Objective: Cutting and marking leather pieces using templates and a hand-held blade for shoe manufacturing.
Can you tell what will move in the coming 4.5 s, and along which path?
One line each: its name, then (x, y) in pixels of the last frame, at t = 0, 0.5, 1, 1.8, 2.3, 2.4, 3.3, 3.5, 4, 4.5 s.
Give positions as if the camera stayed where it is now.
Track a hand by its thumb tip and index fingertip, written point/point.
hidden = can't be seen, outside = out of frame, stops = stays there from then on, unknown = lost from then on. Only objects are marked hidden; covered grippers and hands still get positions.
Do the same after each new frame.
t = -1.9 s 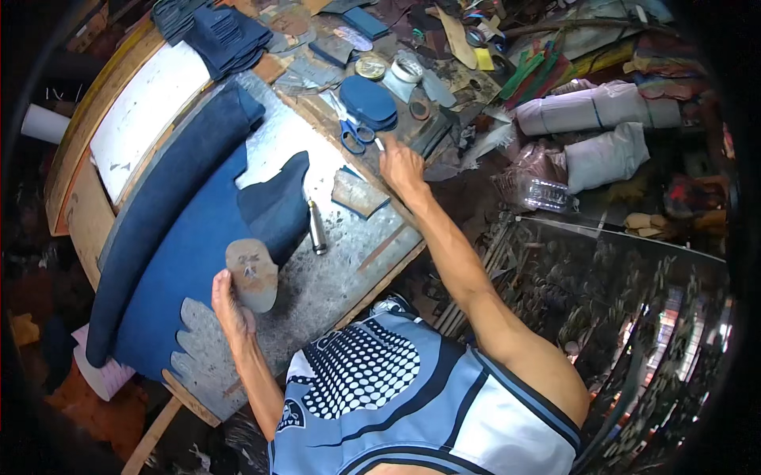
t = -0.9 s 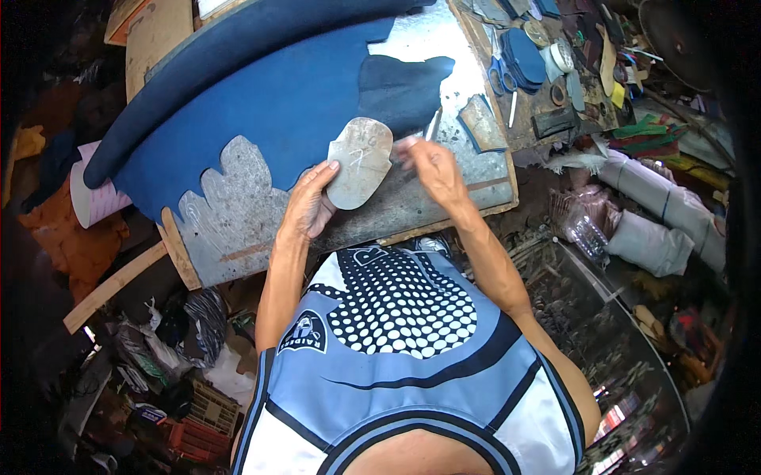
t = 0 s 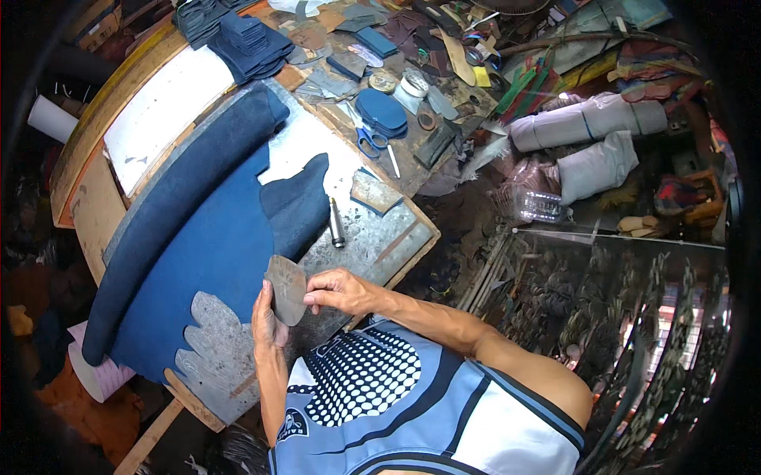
rounded metal template: (287, 290) (280, 290) (315, 305) (310, 306) (312, 302) (322, 302) (318, 310) (304, 292) (257, 335) (247, 320)
left hand: (262, 281)/(278, 272) (261, 286)/(271, 278) (300, 321)/(307, 306) (314, 322)/(318, 310) (313, 318)/(319, 307) (310, 318)/(317, 306) (269, 296)/(264, 280) (250, 267)/(235, 250) (231, 332)/(230, 320) (222, 315)/(221, 303)
right hand: (307, 299)/(309, 305) (318, 283)/(311, 274) (351, 219)/(337, 214) (339, 298)/(319, 285) (335, 293)/(320, 281) (337, 286)/(321, 275) (330, 288)/(324, 275) (326, 283)/(325, 267) (332, 218)/(338, 183) (325, 194)/(333, 193)

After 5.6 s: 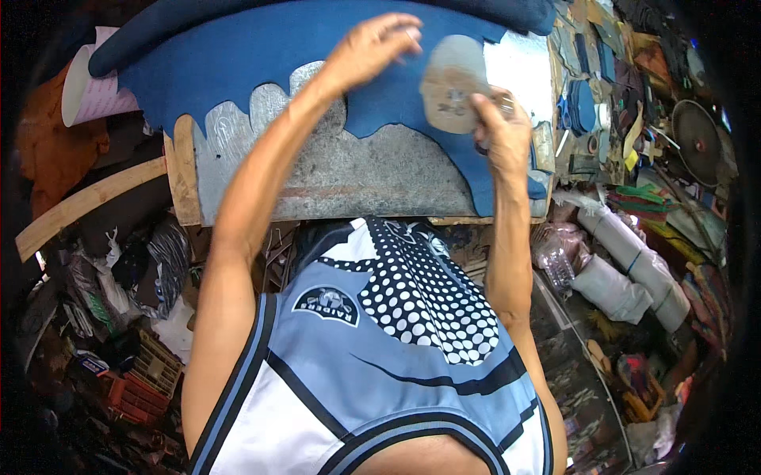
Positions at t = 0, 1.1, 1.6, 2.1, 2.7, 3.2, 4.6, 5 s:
rounded metal template: (454, 84) (474, 95) (513, 113) (495, 74) (469, 52) stops
trapezoid metal template: (543, 146) (543, 146) (543, 146) (543, 146) (540, 142) (544, 157) (528, 210) (531, 211)
metal-handled cutting knife: (493, 125) (494, 137) (518, 161) (501, 124) hidden hidden (527, 241) (526, 242)
partly rolled blue leather hide: (333, 30) (333, 30) (336, 40) (353, 45) (344, 31) (361, 41) stops
left hand: (414, 44)/(409, 26) (352, 113)/(334, 95) (359, 110)/(357, 81) (374, 146)/(375, 127) (406, 118)/(381, 98) (415, 146)/(417, 137) (432, 159)/(434, 125) (457, 243)/(471, 208)
right hand: (475, 101)/(479, 92) (493, 116)/(494, 108) (521, 139)/(523, 132) (495, 100)/(495, 92) (533, 153)/(550, 142) (534, 162)/(553, 156) (531, 223)/(532, 218) (533, 225)/(533, 218)

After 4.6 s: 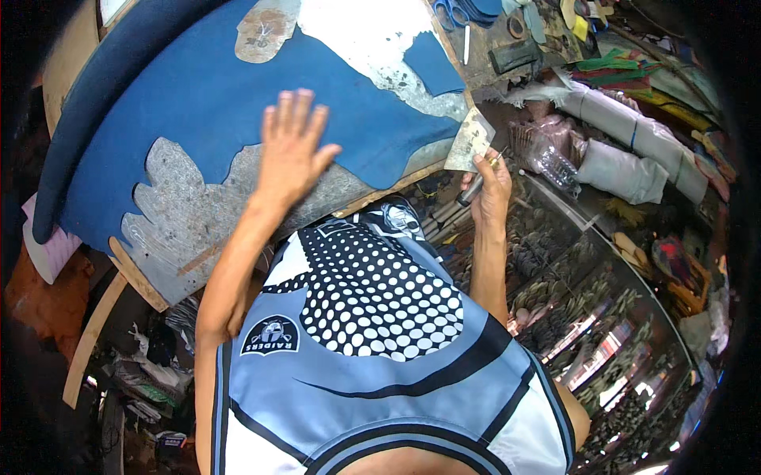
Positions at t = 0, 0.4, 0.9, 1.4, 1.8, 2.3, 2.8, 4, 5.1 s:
trapezoid metal template: (470, 141) (469, 144) (456, 134) (360, 98) (233, 108) (248, 106) (250, 105) (255, 109) hidden
metal-handled cutting knife: (478, 182) (474, 185) (467, 177) (407, 128) (286, 95) (287, 80) (297, 91) (357, 101) (277, 74)
left hand: (326, 141)/(310, 105) (397, 215)/(398, 169) (406, 225)/(414, 197) (242, 152)/(231, 139) (224, 122)/(212, 107) (261, 118)/(217, 89) (263, 117)/(220, 87) (260, 123)/(239, 98) unknown
right hand: (479, 155)/(480, 148) (479, 159)/(479, 149) (469, 148)/(468, 135) (387, 104)/(387, 93) (261, 93)/(262, 84) (278, 90)/(280, 70) (293, 102)/(282, 77) (318, 87)/(324, 68) (278, 82)/(275, 68)

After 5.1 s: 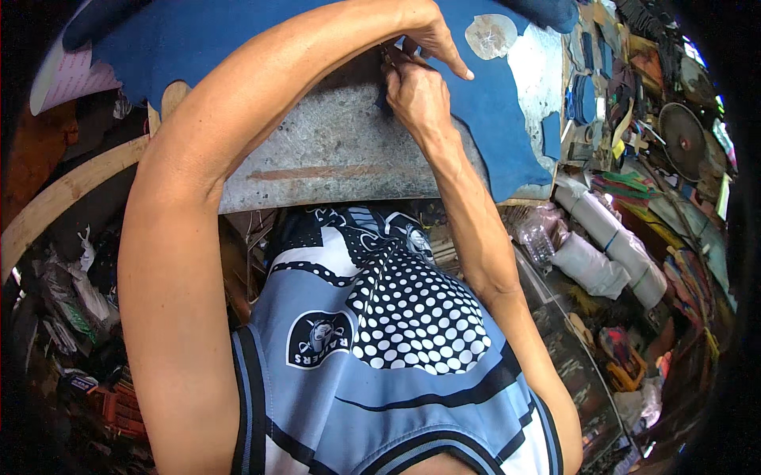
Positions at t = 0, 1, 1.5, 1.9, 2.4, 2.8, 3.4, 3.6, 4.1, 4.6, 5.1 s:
trapezoid metal template: hidden hidden (416, 74) (407, 74) (389, 73) (389, 74) (390, 74) (388, 74) (375, 75) (370, 77) (365, 69)
metal-handled cutting knife: (390, 62) (391, 71) (412, 107) (455, 84) (386, 44) (380, 45) (413, 47) (415, 47) (395, 64) (422, 147) (377, 112)
right hand: (389, 70)/(390, 55) (394, 77)/(394, 65) (419, 116)/(417, 104) (453, 92)/(453, 75) (393, 47)/(384, 37) (388, 47)/(378, 38) (421, 50)/(410, 41) (425, 49)/(413, 39) (396, 69)/(399, 57) (419, 147)/(420, 132) (405, 111)/(383, 105)

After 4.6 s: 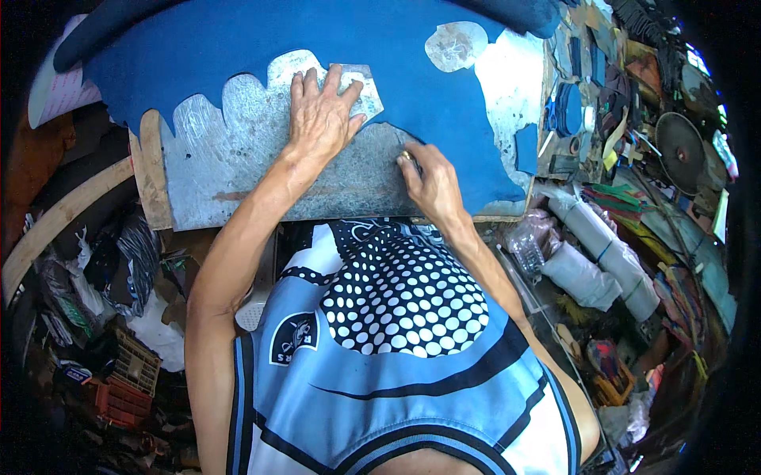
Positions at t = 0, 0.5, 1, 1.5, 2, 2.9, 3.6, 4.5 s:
trapezoid metal template: (361, 93) (357, 86) (359, 83) (357, 90) (356, 104) (393, 112) (534, 17) (523, 1)
metal-handled cutting knife: (408, 159) (367, 126) (368, 123) (400, 103) (413, 114) (433, 132) (553, 48) hidden
left hand: (358, 115)/(358, 84) (345, 113)/(352, 81) (347, 112)/(354, 80) (344, 120)/(353, 88) (354, 138)/(348, 100) (349, 143)/(340, 109) (346, 183)/(333, 149) (348, 178)/(328, 147)
right hand: (405, 159)/(407, 145) (393, 126)/(372, 120) (393, 120)/(371, 115) (414, 101)/(399, 95) (412, 127)/(397, 116) (420, 119)/(416, 118) (550, 27)/(547, 24) (521, 13)/(536, 10)

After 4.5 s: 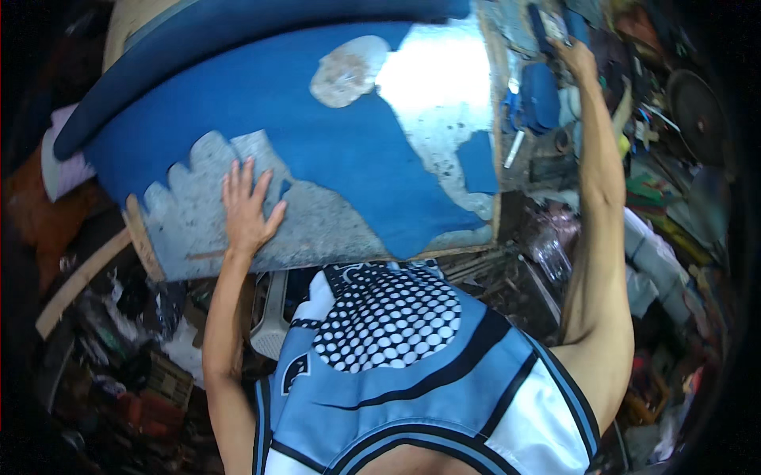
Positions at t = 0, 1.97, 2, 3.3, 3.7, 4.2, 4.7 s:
trapezoid metal template: (554, 26) (480, 168) (480, 167) (490, 190) (488, 159) (479, 155) (480, 152)
metal-handled cutting knife: hidden hidden hidden (476, 228) (490, 201) (494, 197) (495, 196)
partly rolled blue leather hide: (244, 89) (231, 66) (230, 66) (366, 106) stops
left hand: (281, 203)/(266, 170) (174, 35)/(180, 36) (174, 37)/(179, 38) (344, 148)/(341, 121) (332, 161)/(324, 155) (419, 105)/(397, 71) (426, 205)/(416, 173)
right hand: (546, 39)/(568, 40) (489, 176)/(498, 166) (488, 177)/(497, 168) (498, 202)/(495, 201) (497, 172)/(497, 165) (492, 163)/(492, 158) (493, 162)/(492, 155)

